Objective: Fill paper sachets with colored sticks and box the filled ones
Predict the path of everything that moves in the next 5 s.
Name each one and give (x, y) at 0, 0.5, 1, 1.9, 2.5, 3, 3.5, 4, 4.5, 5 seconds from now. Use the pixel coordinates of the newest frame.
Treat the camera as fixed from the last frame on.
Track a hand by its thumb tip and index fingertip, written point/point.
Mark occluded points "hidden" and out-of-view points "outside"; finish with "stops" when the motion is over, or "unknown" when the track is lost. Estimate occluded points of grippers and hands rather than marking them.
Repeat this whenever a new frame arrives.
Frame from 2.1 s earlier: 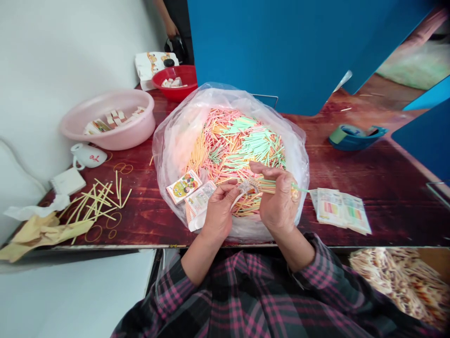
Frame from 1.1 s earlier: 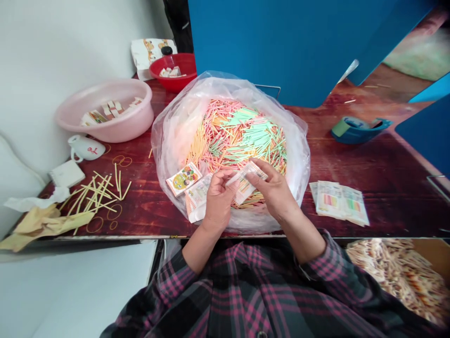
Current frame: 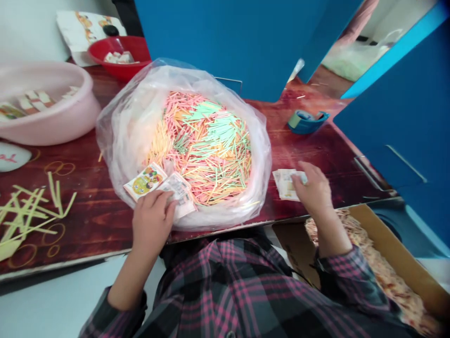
printed paper sachet: (297, 181) (270, 192) stops
printed paper sachet: (177, 192) (177, 195) (172, 192) (161, 186) (179, 172) (206, 183) (222, 220) (226, 221) (199, 215) (176, 195)
bunch of colored sticks: hidden hidden hidden hidden hidden hidden hidden hidden (237, 183) (236, 162)
left hand: (175, 200)/(174, 195) (174, 196)/(175, 196) (171, 193)/(178, 193) (162, 184)/(161, 197) (181, 167)/(173, 171) (206, 180)/(207, 179) (221, 216)/(222, 219) (228, 219)/(225, 223) (200, 209)/(203, 209) (178, 190)/(179, 194)
right hand: (297, 174)/(297, 164) (217, 184)/(209, 181) (179, 177)/(191, 189) (181, 187)/(178, 173) (192, 173)/(195, 169) (212, 175)/(228, 191) (236, 192)/(234, 187) (234, 188)/(236, 188) (237, 182)/(237, 185) (229, 162)/(234, 171)

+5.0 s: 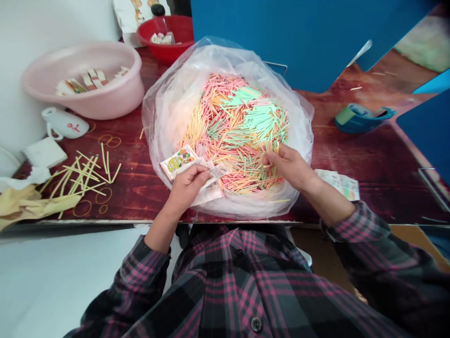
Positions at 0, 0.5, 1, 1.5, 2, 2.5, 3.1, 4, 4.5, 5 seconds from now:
printed paper sachet: (211, 176) (231, 160) (248, 175) (252, 168) (254, 163) (253, 164) (249, 164) (256, 162) (253, 159) (231, 153)
bunch of colored sticks: (271, 153) (275, 154) (291, 145) (296, 140) (284, 150) (276, 149) (280, 147) (281, 156) hidden hidden
left hand: (209, 173)/(209, 176) (226, 162)/(220, 168) (238, 174)/(238, 178) (245, 170)/(237, 172) (247, 166)/(238, 171) (248, 169)/(244, 169) (243, 167)/(238, 169) (251, 166)/(242, 170) (248, 162)/(237, 165) (229, 156)/(219, 146)
right hand: (264, 151)/(267, 162) (264, 154)/(254, 157) (289, 137)/(267, 137) (299, 131)/(277, 119) (284, 142)/(273, 142) (270, 145)/(259, 147) (280, 139)/(273, 143) (277, 151)/(273, 152) (265, 151)/(253, 143) (249, 162)/(240, 160)

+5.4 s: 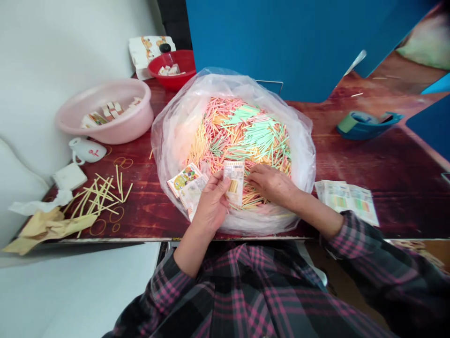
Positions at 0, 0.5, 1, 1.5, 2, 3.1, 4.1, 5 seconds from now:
printed paper sachet: (233, 182) (252, 189) (253, 192) (253, 197) (319, 189) (333, 199) stops
printed paper sachet: (194, 192) (194, 192) (194, 192) (194, 192) (194, 192) (215, 183) (240, 209) (245, 227)
single colored stick: hidden (269, 163) (257, 175) hidden hidden hidden hidden hidden
left hand: (233, 179)/(227, 173) (253, 189)/(245, 184) (253, 190)/(246, 184) (248, 183)/(248, 186) (230, 189)/(231, 187) (220, 191)/(221, 189) (233, 207)/(233, 212) (240, 226)/(238, 232)
right hand: (250, 180)/(249, 186) (266, 165)/(271, 153) (260, 174)/(261, 169) (259, 180)/(251, 175) (317, 184)/(314, 182) (226, 179)/(227, 194) (251, 202)/(244, 198) (248, 200)/(246, 200)

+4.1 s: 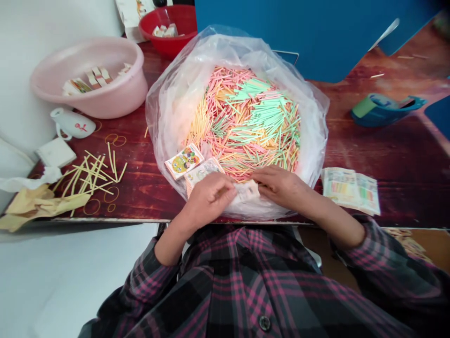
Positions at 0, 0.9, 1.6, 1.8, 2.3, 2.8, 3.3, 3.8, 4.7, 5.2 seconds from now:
printed paper sachet: (245, 192) (248, 211) (268, 194) (272, 193) (253, 171) (259, 173) (259, 173) (246, 165) (247, 169) (263, 177)
bunch of colored sticks: hidden (242, 184) (259, 174) (262, 172) (295, 152) (297, 145) (281, 152) hidden hidden hidden
single colored stick: hidden hidden hidden hidden hidden hidden hidden hidden (277, 160) (266, 157)
left hand: (236, 191)/(235, 196) (242, 210)/(239, 216) (261, 193)/(258, 199) (261, 192)/(257, 198) (249, 174)/(241, 174) (254, 174)/(247, 175) (255, 173)/(249, 174) (242, 166)/(235, 168) (241, 173)/(234, 171) (254, 181)/(250, 180)
right hand: (253, 186)/(246, 183) (249, 185)/(247, 184) (252, 185)/(261, 186) (256, 174)/(261, 180) (287, 149)/(274, 154) (305, 133)/(284, 131) (277, 147)/(266, 155) (283, 148)/(269, 139) (274, 161)/(274, 166) (275, 162)/(271, 163)

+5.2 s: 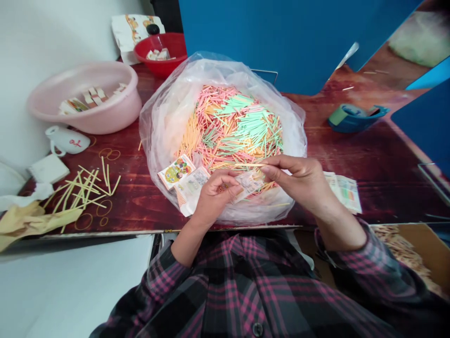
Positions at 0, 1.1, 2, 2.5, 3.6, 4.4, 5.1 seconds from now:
printed paper sachet: (246, 184) (243, 184) (245, 173) (280, 185) (311, 183) stops
printed paper sachet: (192, 189) (192, 189) (192, 189) (192, 189) (202, 189) (214, 188) (200, 186)
left hand: (241, 187)/(238, 187) (244, 186)/(240, 188) (245, 183)/(239, 174) (230, 184)/(228, 174) (197, 184)/(197, 187) (213, 189)/(212, 179) (200, 188)/(200, 194)
right hand: (257, 169)/(255, 171) (264, 169)/(258, 174) (247, 171)/(246, 171) (284, 179)/(278, 180) (231, 176)/(224, 177) (222, 187)/(234, 199) (223, 178)/(229, 173)

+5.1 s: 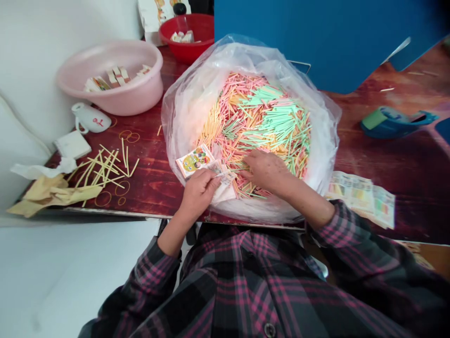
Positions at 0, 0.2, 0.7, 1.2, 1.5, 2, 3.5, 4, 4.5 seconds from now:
printed paper sachet: (221, 176) (219, 176) (223, 178) (225, 181) (227, 179) (275, 174) (253, 164) (254, 167) (254, 168)
bunch of colored sticks: hidden hidden hidden (244, 156) (258, 158) (262, 155) (281, 155) (282, 161) (267, 173)
left hand: (219, 178)/(218, 184) (216, 176)/(213, 184) (222, 182)/(222, 187) (224, 183)/(225, 184) (219, 176)/(221, 175) (272, 167)/(266, 181) (246, 158)/(242, 159) (247, 161)/(245, 161) (252, 165)/(251, 166)
right hand: (241, 171)/(247, 167) (243, 169)/(244, 166) (244, 169)/(246, 164) (246, 165)/(244, 167) (254, 158)/(253, 165) (256, 166)/(254, 168) (269, 147)/(259, 157) (260, 160)/(259, 156) (252, 173)/(251, 177)

